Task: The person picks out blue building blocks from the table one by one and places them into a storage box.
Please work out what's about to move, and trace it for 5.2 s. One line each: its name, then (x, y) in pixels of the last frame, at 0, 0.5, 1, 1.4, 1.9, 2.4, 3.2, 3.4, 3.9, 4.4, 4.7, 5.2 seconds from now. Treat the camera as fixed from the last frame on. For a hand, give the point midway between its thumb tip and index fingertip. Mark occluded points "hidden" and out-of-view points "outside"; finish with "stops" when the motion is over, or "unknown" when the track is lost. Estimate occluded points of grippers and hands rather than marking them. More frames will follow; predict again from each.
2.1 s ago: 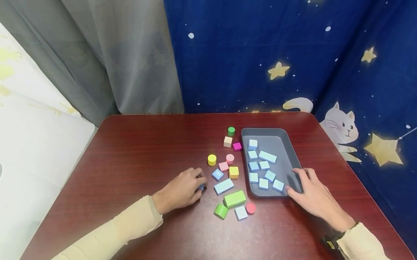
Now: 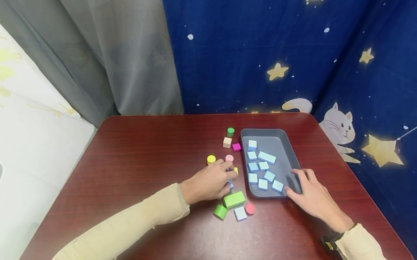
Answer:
left hand: (229, 182) (239, 182) (246, 181) (254, 180) (261, 179) (271, 178) (284, 176) (286, 177) (285, 176) (273, 169) (255, 165) (225, 169)

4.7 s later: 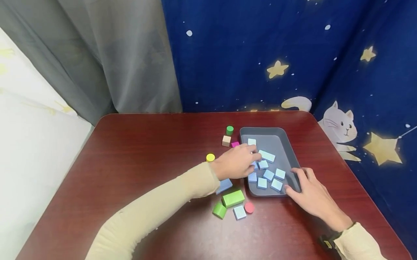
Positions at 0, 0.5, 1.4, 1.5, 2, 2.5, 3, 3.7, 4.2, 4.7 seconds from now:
light blue cube block: (216, 173) (216, 173) (216, 173) (217, 175) (214, 173) (213, 171) (216, 170) (231, 166) (248, 166) hidden
left hand: (254, 164) (224, 168) (217, 179) (216, 179) (215, 177) (213, 175) (215, 172) (232, 168) (248, 168) (263, 174)

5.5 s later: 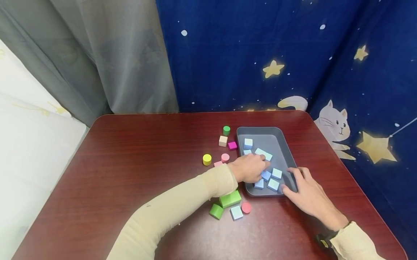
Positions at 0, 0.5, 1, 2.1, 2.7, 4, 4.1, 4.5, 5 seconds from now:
long light blue rectangular block: (219, 187) (219, 187) (219, 187) (219, 187) (219, 187) (221, 185) (221, 185) (222, 179) (230, 176)
left hand: (262, 171) (259, 169) (257, 169) (224, 171) (220, 188) (220, 187) (219, 187) (221, 182) (229, 177)

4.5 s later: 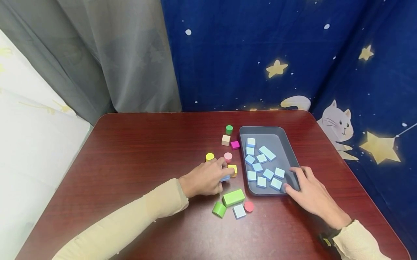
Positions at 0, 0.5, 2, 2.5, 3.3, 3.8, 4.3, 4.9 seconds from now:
long light blue rectangular block: (225, 178) (233, 174) (261, 171) (268, 170) (278, 168) (279, 165) (275, 163) (275, 163)
left hand: (224, 181) (232, 176) (260, 173) (268, 175) (277, 169) (278, 163) (276, 162) (265, 172)

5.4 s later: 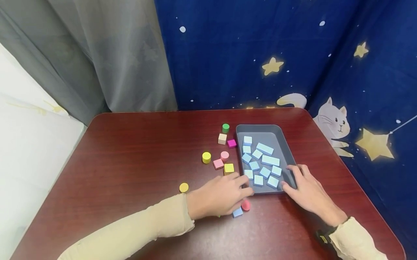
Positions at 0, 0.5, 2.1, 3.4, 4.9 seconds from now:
left hand: (244, 198) (237, 216) (238, 215) (252, 192) (258, 188)

